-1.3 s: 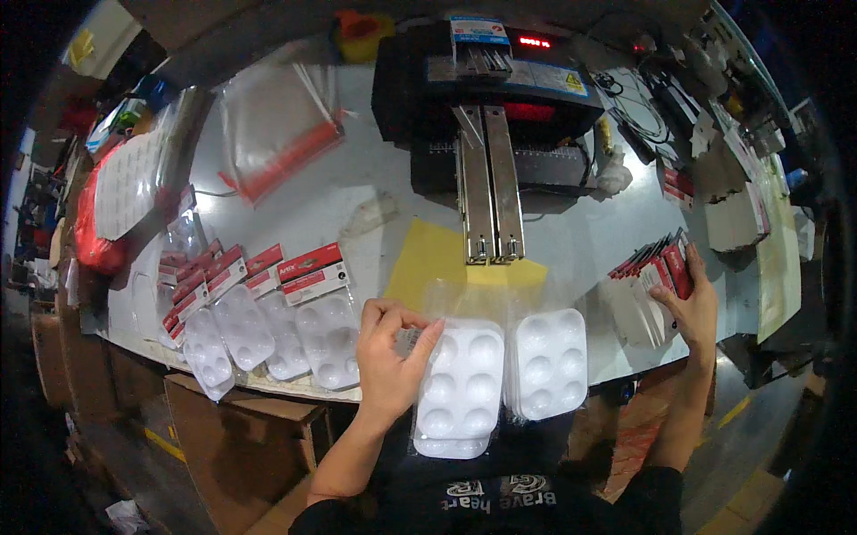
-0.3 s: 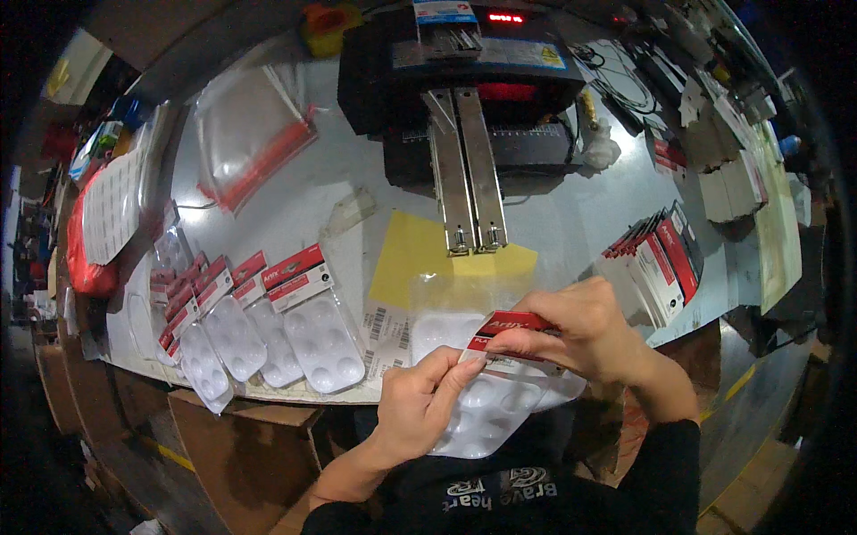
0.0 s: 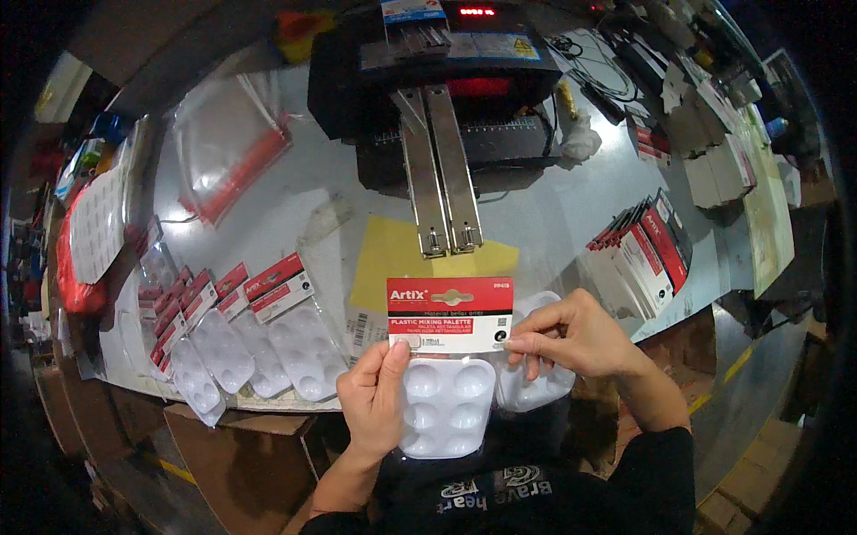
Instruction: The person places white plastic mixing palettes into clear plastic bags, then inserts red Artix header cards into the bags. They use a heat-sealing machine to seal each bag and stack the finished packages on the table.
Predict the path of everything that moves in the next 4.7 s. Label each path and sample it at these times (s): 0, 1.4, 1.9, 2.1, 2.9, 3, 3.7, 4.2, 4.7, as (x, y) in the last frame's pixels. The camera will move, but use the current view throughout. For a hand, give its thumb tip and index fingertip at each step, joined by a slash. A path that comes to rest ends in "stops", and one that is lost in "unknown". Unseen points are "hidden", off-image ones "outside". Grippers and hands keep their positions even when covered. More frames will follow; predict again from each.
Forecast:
bagged white palette: (446, 405) (303, 378) (287, 378) stops
bagged white palette: (423, 339) (423, 339) (424, 413) (458, 423) (453, 402) (448, 401) (446, 334) (429, 414) (439, 437)
red Artix header card: (450, 314) (283, 300) (265, 310) stops
red Artix header card: hidden (685, 252) (673, 232) (619, 315) (455, 315) (442, 308) (427, 235) (425, 304) (424, 319)
left hand: (399, 346)/(413, 346) (265, 312)/(272, 302) (376, 360)/(378, 367) (437, 361)/(446, 362) (413, 350)/(431, 346) (399, 345)/(421, 343) (397, 269)/(409, 278) (382, 328)/(409, 329) (377, 356)/(404, 347)
right hand: (513, 345)/(506, 347) (639, 243)/(665, 202) (651, 241)/(668, 206) (599, 318)/(613, 248) (510, 310)/(518, 298) (505, 339)/(508, 344) (491, 261)/(483, 272) (493, 317)/(488, 334) (494, 362)/(496, 359)

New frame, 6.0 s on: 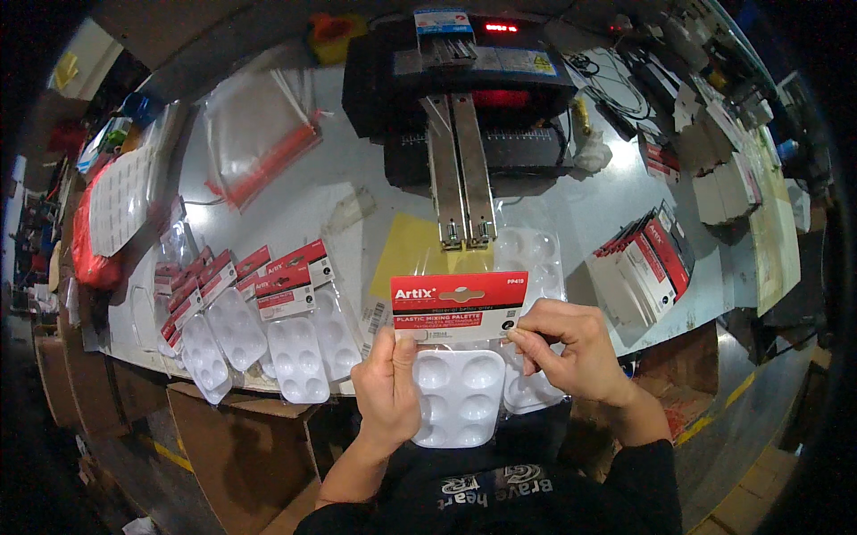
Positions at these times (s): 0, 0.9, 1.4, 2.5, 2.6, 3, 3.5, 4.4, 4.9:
bagged white palette: (457, 396) (456, 337) (464, 324) (301, 313) stops
bagged white palette: (532, 272) (532, 272) (532, 272) (564, 263) (566, 256) (472, 369) (485, 392) (479, 396) (472, 395)
red Artix header card: (458, 306) (451, 246) (450, 235) (262, 263) stops
red Artix header card: hidden hidden hidden hidden hidden hidden (659, 240) (545, 302) (514, 308)
left hand: (404, 334)/(415, 338) (409, 267)/(412, 275) (411, 253)/(422, 267) (427, 337)/(392, 308) (416, 328)/(376, 293) (441, 332)/(455, 321) (464, 336)/(480, 328) (463, 345)/(476, 332) (455, 344)/(466, 341)
right hand: (518, 335)/(514, 338) (503, 271)/(495, 289) (503, 255)/(494, 271) (581, 256)/(606, 225) (589, 254)/(621, 221) (621, 295)/(642, 253) (646, 256)/(672, 218) (539, 328)/(547, 289) (508, 311)/(515, 294)

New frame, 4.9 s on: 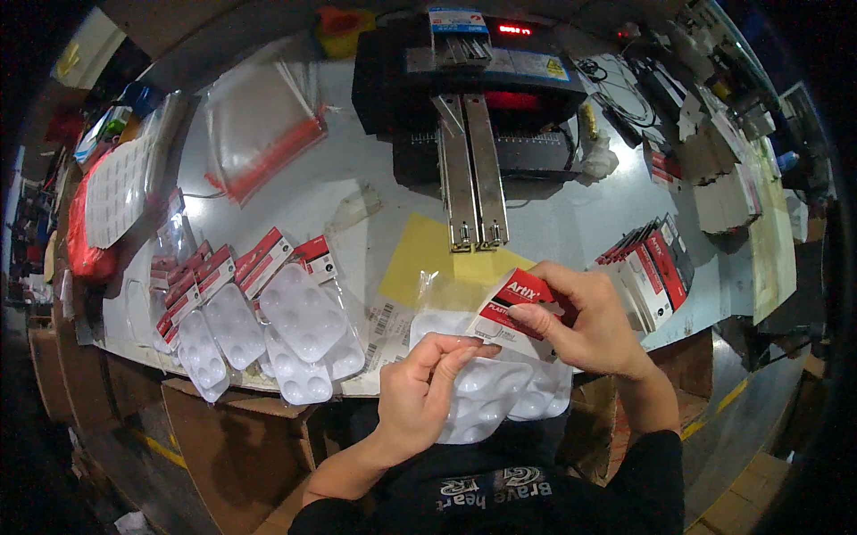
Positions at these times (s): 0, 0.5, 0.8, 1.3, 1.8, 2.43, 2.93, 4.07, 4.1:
bagged white palette: (479, 399) (495, 397) (494, 395) (458, 384) (455, 395) (453, 345) (282, 337) stops
bagged white palette: (438, 329) (438, 329) (438, 329) hidden hidden hidden (428, 355) (447, 379) (448, 381)
red Artix header card: (525, 313) (518, 332) (514, 326) (459, 291) (462, 302) (454, 250) (268, 268) stops
crumpled white rag: (597, 162) (597, 162) (597, 162) (597, 162) (597, 162) (597, 162) (597, 162) (627, 160) (628, 160)
left hand: (463, 347)/(473, 344) (474, 349)/(476, 347) (462, 350)/(463, 350) (407, 323)/(427, 325) (417, 324)/(426, 330) (388, 272)/(393, 276) (398, 315)/(385, 313) (420, 344)/(427, 337) (421, 345)/(428, 339)
right hand: (518, 316)/(524, 298) (503, 324)/(531, 316) (520, 299)/(519, 299) (520, 322)/(510, 337) (516, 334)/(517, 352) (549, 259)/(545, 263) (636, 272)/(674, 225) (606, 151)/(614, 148) (605, 154)/(613, 151)

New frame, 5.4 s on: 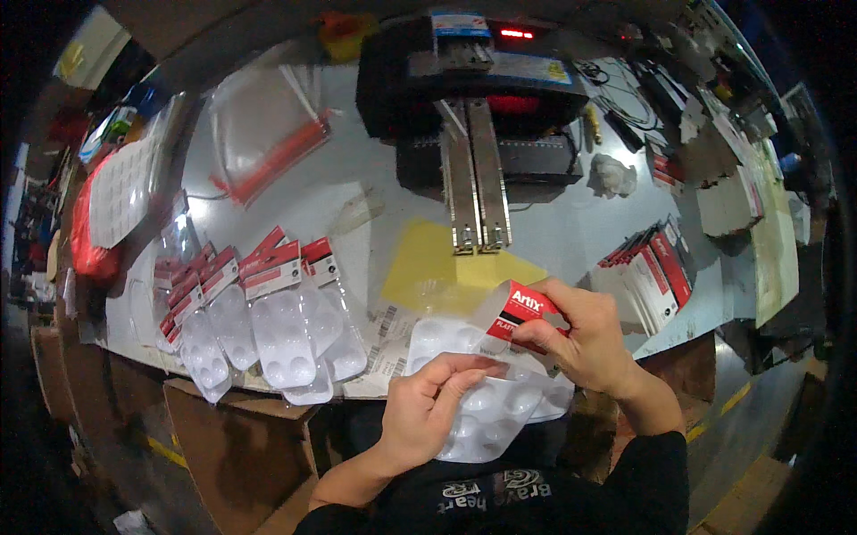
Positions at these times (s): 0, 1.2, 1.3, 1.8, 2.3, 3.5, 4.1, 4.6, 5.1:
bagged white palette: (485, 417) (460, 398) (459, 396) (462, 368) (447, 353) (337, 335) stops
bagged white palette: (439, 340) (439, 340) (439, 340) (439, 340) (439, 340) (484, 407) (461, 387) (460, 390) (465, 334)
red Artix header card: (525, 318) (480, 310) (477, 307) (464, 276) (450, 258) (315, 260) stops
red Artix header card: hidden hidden hidden hidden hidden (516, 335) (469, 300) (463, 307) (453, 243)
left hand: (477, 371)/(486, 359) (423, 338)/(433, 335) (426, 337)/(435, 334) (418, 297)/(426, 312) (393, 280)/(394, 282) (468, 354)/(471, 352) (424, 325)/(438, 330) (419, 322)/(433, 324) (419, 271)/(428, 283)
right hand: (505, 341)/(524, 300) (533, 342)/(524, 349) (531, 339)/(521, 347) (514, 300)/(511, 316) (533, 278)/(527, 265) (497, 339)/(519, 319) (525, 325)/(516, 338) (515, 332)/(513, 344) (517, 263)/(511, 266)

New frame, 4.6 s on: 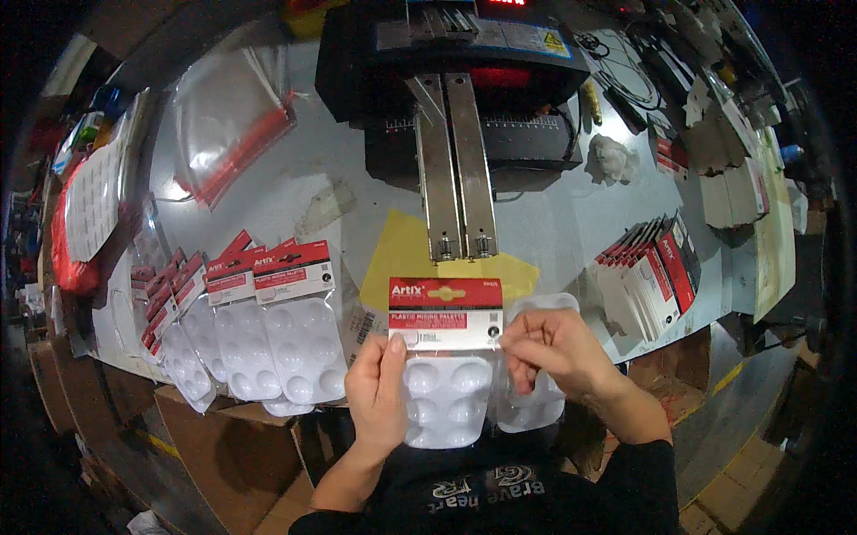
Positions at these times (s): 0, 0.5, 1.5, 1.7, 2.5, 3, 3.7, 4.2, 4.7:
bagged white palette: (445, 400) (449, 339) (341, 317) (341, 317) (341, 317) (341, 317) (341, 317) (341, 317) hidden
bagged white palette: (425, 344) (425, 344) (468, 433) (477, 433) (459, 424) (451, 369) (453, 356) (458, 339) (332, 355)
red Artix header card: (446, 313) (434, 239) (312, 237) stops
red Artix header card: hidden hidden (671, 251) (649, 303) (476, 340) (448, 284) (442, 262) (441, 240) (306, 269)
left hand: (397, 335)/(413, 334) (396, 273)/(407, 284) (444, 384)/(460, 366) (460, 387)/(475, 370) (419, 361)/(433, 357) (403, 298)/(415, 309) (398, 276)/(412, 287) (405, 273)/(414, 274) (275, 293)/(264, 292)
right hand: (502, 341)/(501, 353) (505, 265)/(499, 265) (653, 263)/(679, 233) (625, 317)/(644, 271) (524, 358)/(521, 349) (502, 305)/(496, 318) (502, 272)/(502, 287) (500, 271)/(501, 272) (636, 267)/(681, 225)

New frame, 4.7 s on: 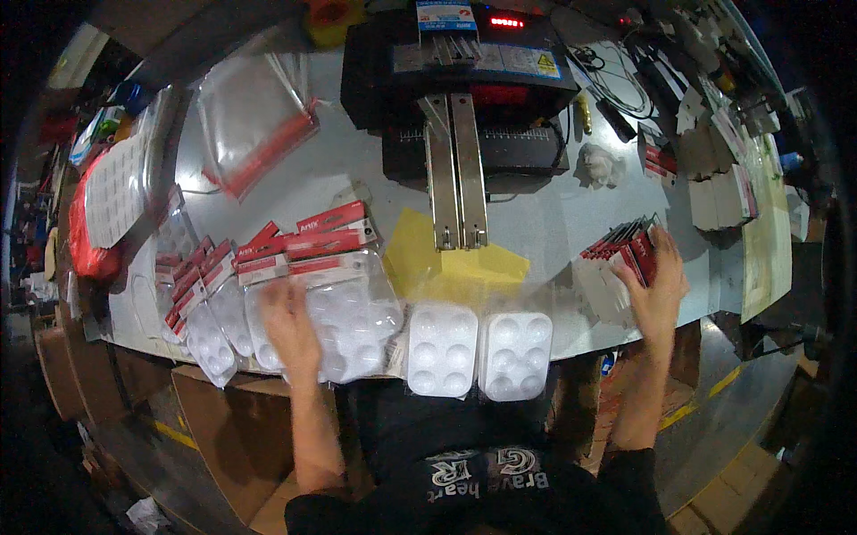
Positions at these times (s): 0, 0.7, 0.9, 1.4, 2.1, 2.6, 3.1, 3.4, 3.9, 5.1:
bagged white palette: (348, 330) (374, 305) stops
bagged white palette: (443, 349) (468, 385) (457, 385) (449, 375) (450, 311) (300, 307) stops
bagged white palette: hidden (439, 317) (439, 317) (439, 317) (439, 317) (449, 349) (482, 383) (474, 387) (481, 378) (451, 341)
red Artix header card: (328, 255) (386, 236) stops
red Artix header card: (641, 254) (531, 309) (489, 323) (466, 305) (440, 234) (283, 239) stops
red Artix header card: hidden hidden hidden hidden hidden (649, 250) (525, 309) (501, 322) (497, 325) (447, 271)
left hand: (300, 276)/(289, 276) (439, 342)/(437, 330) (449, 346)/(449, 338) (418, 330)/(421, 328) (407, 265)/(410, 277) (481, 324)/(467, 303) (470, 340)/(474, 336) (460, 339)/(464, 340) (458, 334)/(460, 332) (407, 288)/(416, 296)
right hand: (616, 262)/(660, 226) (516, 335)/(531, 287) (474, 335)/(484, 309) (509, 314)/(514, 299) (492, 256)/(479, 262) (630, 266)/(664, 233) (519, 325)/(526, 297) (495, 332)/(504, 311) (489, 324)/(521, 314) (494, 275)/(491, 287)

